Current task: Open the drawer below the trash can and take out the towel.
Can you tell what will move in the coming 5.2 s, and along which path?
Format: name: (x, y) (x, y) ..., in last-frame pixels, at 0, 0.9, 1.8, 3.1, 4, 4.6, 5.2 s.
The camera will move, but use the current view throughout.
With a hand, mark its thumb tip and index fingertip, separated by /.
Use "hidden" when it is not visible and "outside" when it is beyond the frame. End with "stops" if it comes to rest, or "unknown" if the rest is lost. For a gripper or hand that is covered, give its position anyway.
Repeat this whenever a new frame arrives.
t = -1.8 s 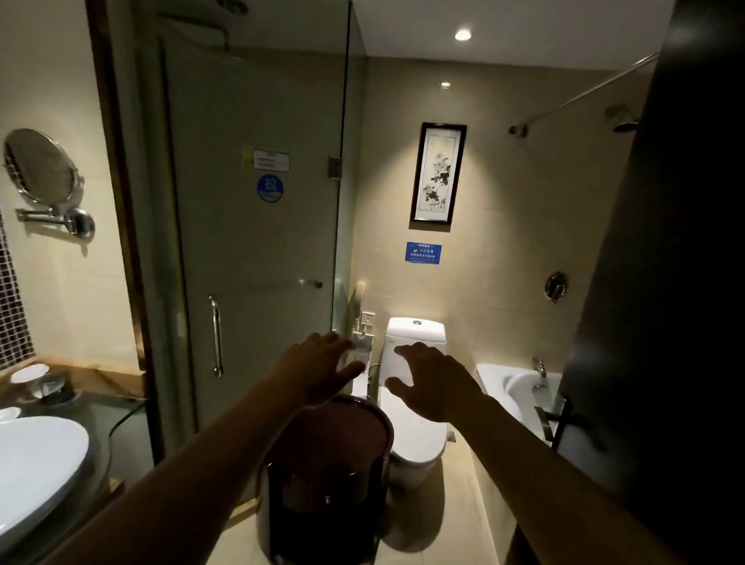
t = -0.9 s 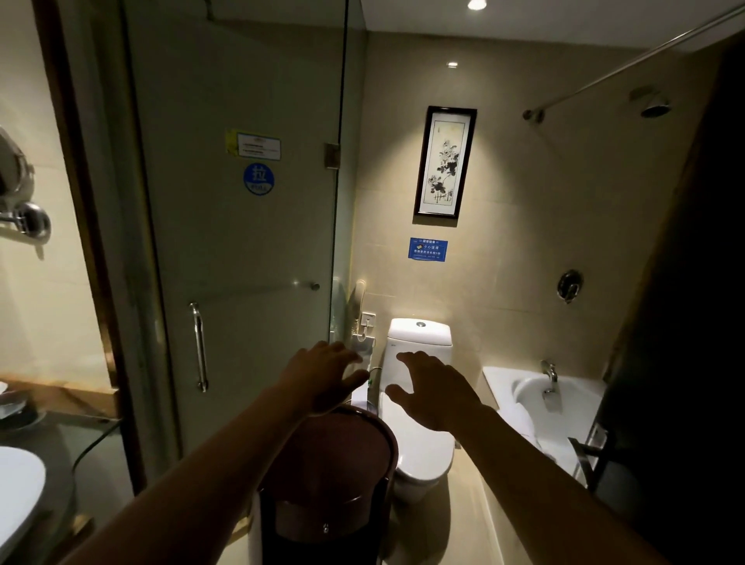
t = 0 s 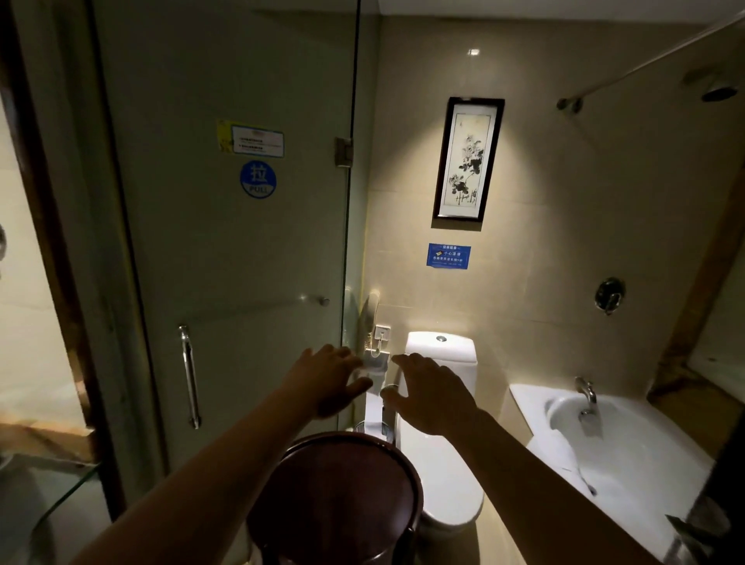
left hand: (371, 380)/(365, 364) (359, 333)/(356, 326) (351, 291)/(349, 291) (341, 331)/(340, 325) (329, 533)/(325, 512) outside/(331, 556) outside
right hand: (382, 386)/(392, 355) (359, 350)/(365, 332) (342, 306)/(347, 294) (344, 346)/(351, 336) (334, 554)/(335, 527) outside/(338, 561) outside

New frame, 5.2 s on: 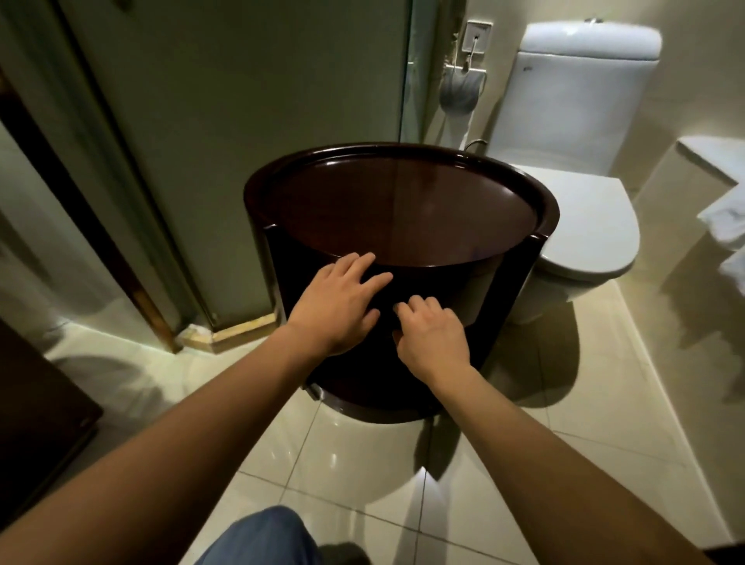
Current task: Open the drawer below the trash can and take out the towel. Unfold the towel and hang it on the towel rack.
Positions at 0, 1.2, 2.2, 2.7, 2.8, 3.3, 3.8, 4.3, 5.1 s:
dark wooden drawer with metal knob: (388, 310) (402, 341) (409, 430) stops
white hand towel: hidden hidden (396, 368) (396, 368) (396, 368) (401, 359) (411, 318) (409, 249) (399, 256)
left hand: (381, 307)/(390, 264) (386, 313)/(384, 242) (380, 454)/(374, 361) (379, 460)/(374, 369) (384, 456)/(381, 356) (377, 413)/(401, 325) (382, 305)/(398, 275) (374, 198)/(397, 159) (390, 225)/(395, 193)
right hand: (400, 327)/(397, 307) (407, 316)/(424, 241) (428, 460)/(446, 367) (422, 464)/(443, 374) (420, 455)/(440, 357) (433, 421)/(413, 329) (447, 323)/(427, 290) (463, 209)/(444, 182) (417, 271)/(429, 188)

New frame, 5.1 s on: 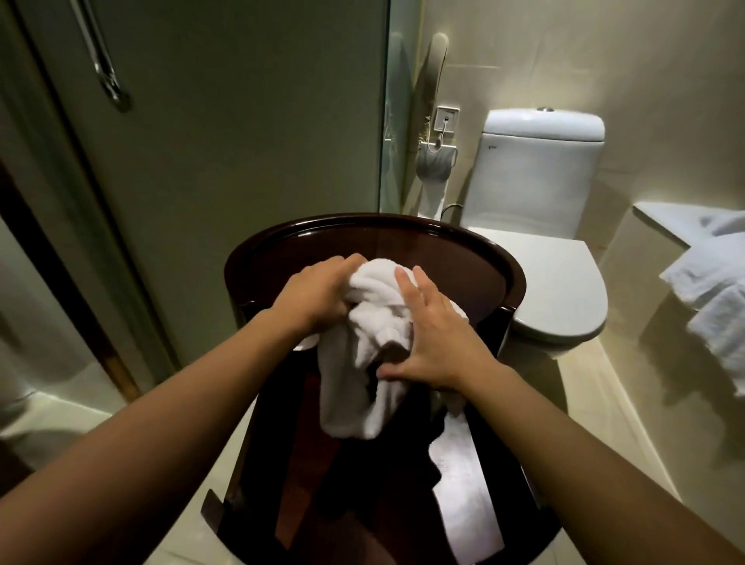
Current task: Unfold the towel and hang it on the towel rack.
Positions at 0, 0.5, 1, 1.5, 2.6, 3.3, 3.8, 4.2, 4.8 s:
dark wooden drawer with metal knob: (375, 478) (375, 478) (375, 478) (375, 478) (375, 478) (375, 478) (383, 486) (380, 483) (377, 385)
white hand towel: (370, 332) (365, 326) (357, 318) (365, 315) (379, 273) (383, 266) stops
left hand: (361, 303)/(366, 271) (343, 283)/(351, 268) (367, 269)/(358, 259) (357, 268)/(356, 259) (366, 270)/(366, 230) (374, 284)/(371, 237) (370, 540)/(388, 392) (362, 523)/(385, 388) (361, 372)/(375, 315)
right hand: (388, 348)/(397, 269) (415, 293)/(393, 271) (372, 338)/(392, 288) (408, 334)/(403, 322) (383, 281)/(387, 239) (391, 303)/(393, 252) outside/(368, 412) (387, 543)/(388, 402) (388, 386)/(386, 320)

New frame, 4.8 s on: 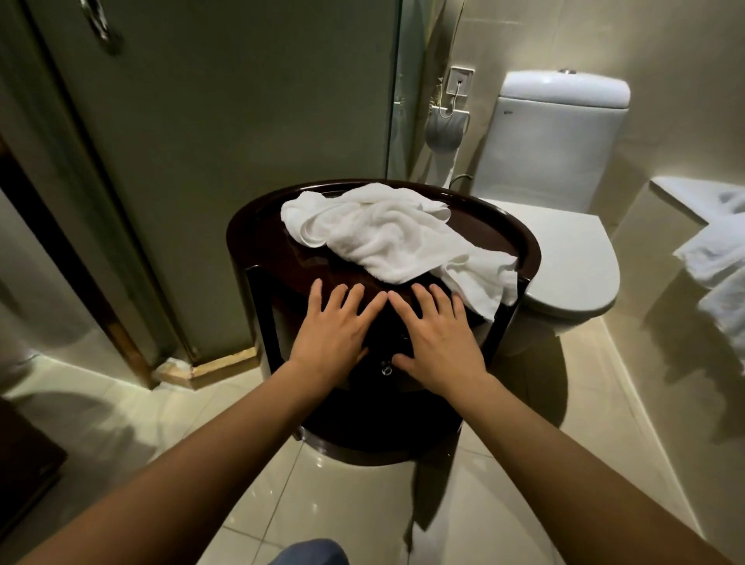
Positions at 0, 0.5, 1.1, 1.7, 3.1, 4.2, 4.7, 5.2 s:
dark wooden drawer with metal knob: (384, 355) (384, 342) (398, 241) hidden hidden hidden hidden hidden
white hand towel: (393, 238) (393, 238) (393, 238) (393, 238) (75, 5) outside outside outside
left hand: (368, 342)/(384, 283) (363, 328)/(385, 276) (356, 210)/(361, 182) (383, 221)/(374, 179) outside outside outside outside
right hand: (396, 356)/(396, 290) (401, 344)/(400, 286) (449, 232)/(422, 188) (403, 229)/(397, 184) outside outside outside outside

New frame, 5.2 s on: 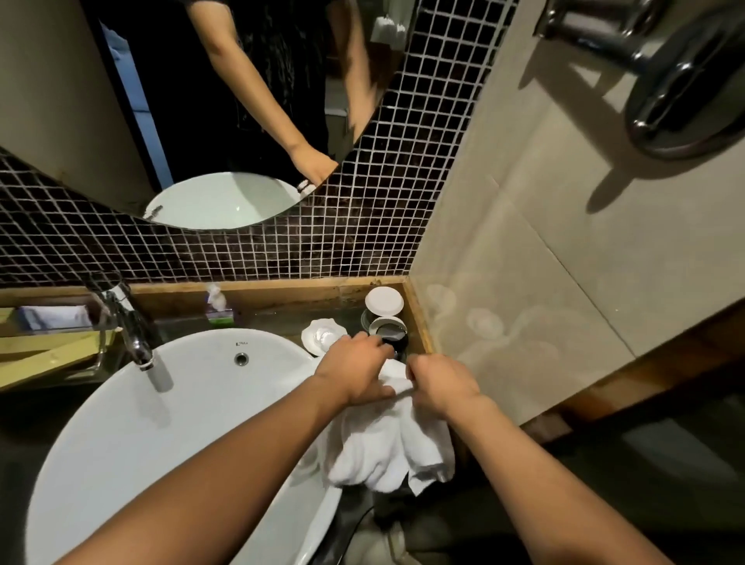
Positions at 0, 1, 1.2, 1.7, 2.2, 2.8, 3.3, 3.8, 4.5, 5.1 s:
white hand towel: (387, 431) (305, 427) (258, 396) (147, 271) outside outside outside (13, 263) (52, 261) (54, 249)
left hand: (396, 385)/(392, 354) (219, 284)/(199, 292) (124, 230)/(114, 243) outside outside outside outside outside (62, 87)/outside outside
right hand: (420, 382)/(413, 371) (242, 261)/(243, 250) (206, 232)/(207, 220) outside outside outside (21, 18)/(21, 34) outside outside outside/(125, 21)

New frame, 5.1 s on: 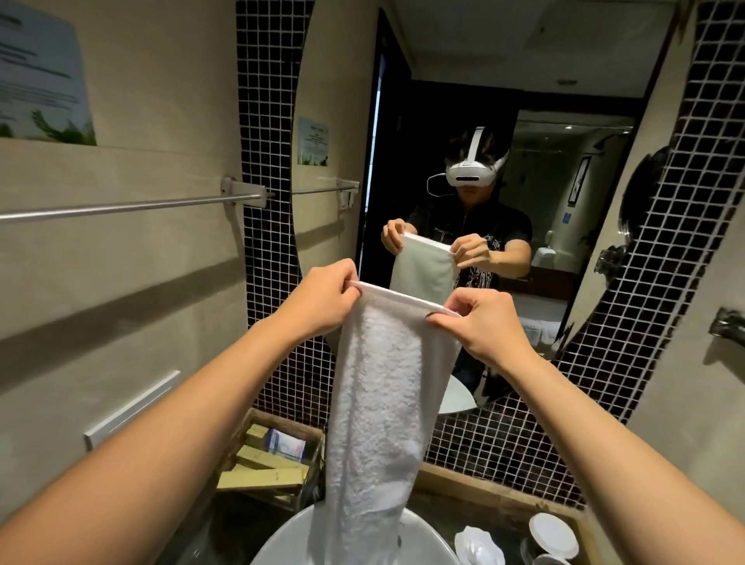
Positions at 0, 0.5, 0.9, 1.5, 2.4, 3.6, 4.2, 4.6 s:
white hand towel: (382, 419) (376, 417) (370, 417) (217, 383) outside (9, 417) outside outside
left hand: (355, 287)/(351, 295) (375, 278)/(348, 288) (337, 274)/(338, 269) (128, 180)/(151, 176) outside outside outside outside
right hand: (426, 316)/(449, 325) (433, 298)/(450, 298) (416, 282)/(415, 289) (255, 179)/(257, 190) outside outside (35, 202)/(39, 199) (8, 193)/(3, 181)

